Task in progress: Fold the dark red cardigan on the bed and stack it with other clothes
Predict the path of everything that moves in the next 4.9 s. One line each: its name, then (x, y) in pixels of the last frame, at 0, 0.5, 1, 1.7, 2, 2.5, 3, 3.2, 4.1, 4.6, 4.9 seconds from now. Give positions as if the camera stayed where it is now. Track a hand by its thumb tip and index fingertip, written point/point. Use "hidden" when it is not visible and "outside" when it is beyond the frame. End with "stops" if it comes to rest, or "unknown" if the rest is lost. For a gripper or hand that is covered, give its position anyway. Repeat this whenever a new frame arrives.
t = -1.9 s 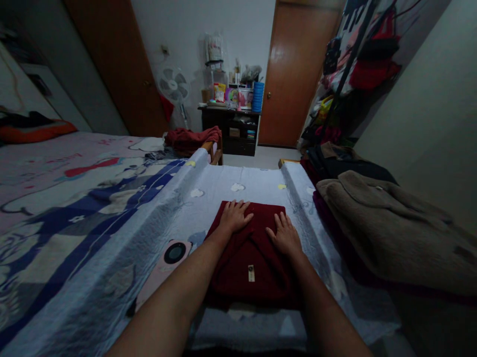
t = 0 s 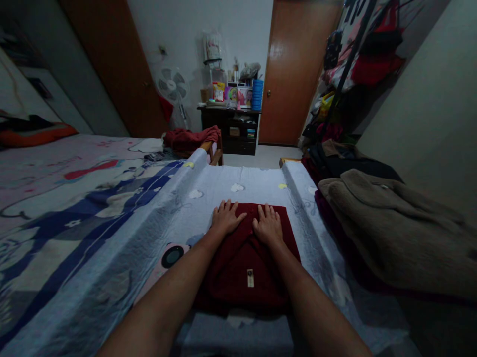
left hand: (245, 214)/(237, 204) (247, 214)/(248, 205) (248, 217)/(248, 205) (248, 217)/(244, 205) (248, 217)/(244, 204) (248, 217)/(244, 205) (247, 217)/(244, 205) (246, 217)/(243, 205) (229, 244)/(228, 232) (229, 254)/(236, 238) (236, 256)/(243, 247)
right hand: (255, 220)/(260, 206) (255, 211)/(255, 201) (253, 213)/(259, 204) (257, 218)/(269, 206) (261, 225)/(271, 211) (272, 237)/(281, 221) (259, 250)/(259, 231) (257, 252)/(258, 233) (261, 250)/(264, 229) (268, 257)/(272, 250) (263, 258)/(260, 255)

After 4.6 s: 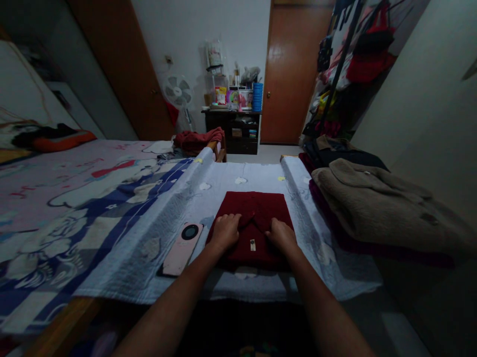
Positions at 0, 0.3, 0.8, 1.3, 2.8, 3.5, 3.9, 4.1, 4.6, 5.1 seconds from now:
left hand: (235, 228)/(241, 217) (240, 230)/(246, 223) (240, 227)/(248, 223) (237, 226)/(244, 217) (249, 219)/(244, 204) stops
right hand: (268, 232)/(271, 227) (263, 231)/(260, 229) (259, 230)/(256, 233) (258, 228)/(255, 231) (255, 207)/(258, 198) (260, 202)/(265, 193) (265, 210)/(270, 200) (269, 215)/(272, 204) (275, 228)/(274, 216) (284, 243)/(280, 229)

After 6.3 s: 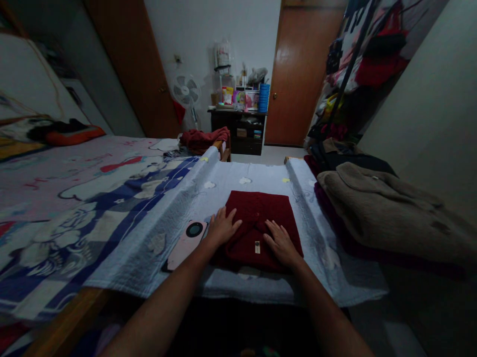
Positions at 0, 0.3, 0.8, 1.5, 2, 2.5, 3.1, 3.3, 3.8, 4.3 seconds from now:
left hand: (240, 223)/(236, 211) (243, 225)/(239, 212) (241, 225)/(237, 212) (237, 235)/(234, 221) (226, 236)/(222, 217) (225, 233)/(221, 223) (225, 239)/(226, 235) (230, 241)/(229, 234) (245, 245)/(242, 245) (250, 245)/(248, 246)
right hand: (264, 235)/(264, 222) (272, 233)/(271, 220) (280, 245)/(275, 232) (277, 231)/(271, 226) (280, 236)/(278, 225) (288, 227)/(291, 215) (286, 226)/(290, 215) (287, 225)/(290, 215) (284, 219)/(288, 207) (266, 198)/(268, 191)

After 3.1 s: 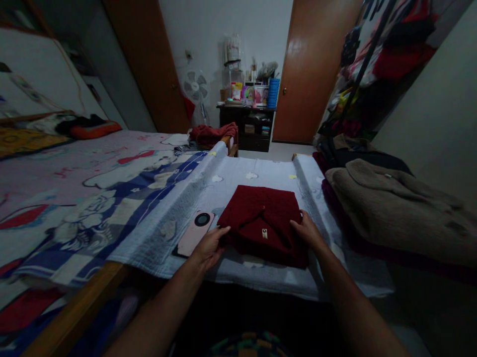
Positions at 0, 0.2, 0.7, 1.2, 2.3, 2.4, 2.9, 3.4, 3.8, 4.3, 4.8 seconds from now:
left hand: (231, 229)/(232, 225) (236, 230)/(235, 225) (250, 236)/(247, 235) (254, 236)/(253, 237) (262, 241)/(255, 236) (260, 242)/(253, 236) (238, 219)/(229, 206) (237, 197)/(237, 186) (238, 199)/(233, 197) (237, 212)/(232, 202) (242, 216)/(241, 207)
right hand: (291, 221)/(296, 210) (291, 220)/(296, 211) (289, 214)/(294, 203) (272, 193)/(274, 186) (268, 192)/(270, 190) (269, 191)/(271, 189) (284, 188)/(286, 190) (298, 212)/(302, 214) (295, 221)/(297, 219) (289, 222)/(295, 210) (267, 222)/(270, 210)

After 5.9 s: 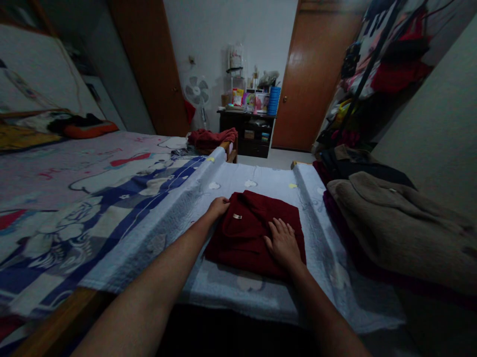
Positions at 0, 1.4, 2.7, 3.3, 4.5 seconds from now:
left hand: (232, 205)/(231, 206) (246, 219)/(247, 215) (252, 218)/(260, 207) (255, 229)/(259, 225) (267, 239)/(265, 223)
right hand: (266, 237)/(269, 223) (265, 238)/(264, 222) (264, 239)/(264, 224) (265, 237)/(270, 222) (277, 234)/(276, 221)

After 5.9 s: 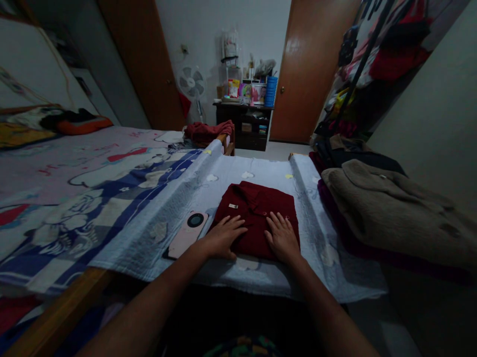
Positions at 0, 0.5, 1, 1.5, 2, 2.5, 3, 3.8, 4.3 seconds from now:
dark red folded cardigan: (256, 219) (256, 219) (256, 219) (256, 219) (256, 219) (256, 219) (256, 219) (257, 222) (261, 229)
left hand: (234, 256)/(248, 231) (233, 236)/(243, 232) (227, 248)/(242, 233) (253, 240)/(253, 222) (244, 240)/(253, 231) (246, 256)/(248, 256) (248, 250)/(245, 248) (256, 232)/(253, 229) (240, 227)/(238, 221)
right hand: (266, 231)/(266, 218) (266, 231)/(266, 218) (269, 234)/(269, 221) (264, 218)/(263, 207) (262, 221)/(263, 208) (264, 220)/(263, 209) (274, 199)/(273, 198) (270, 198)/(271, 196) (282, 202)/(281, 202)

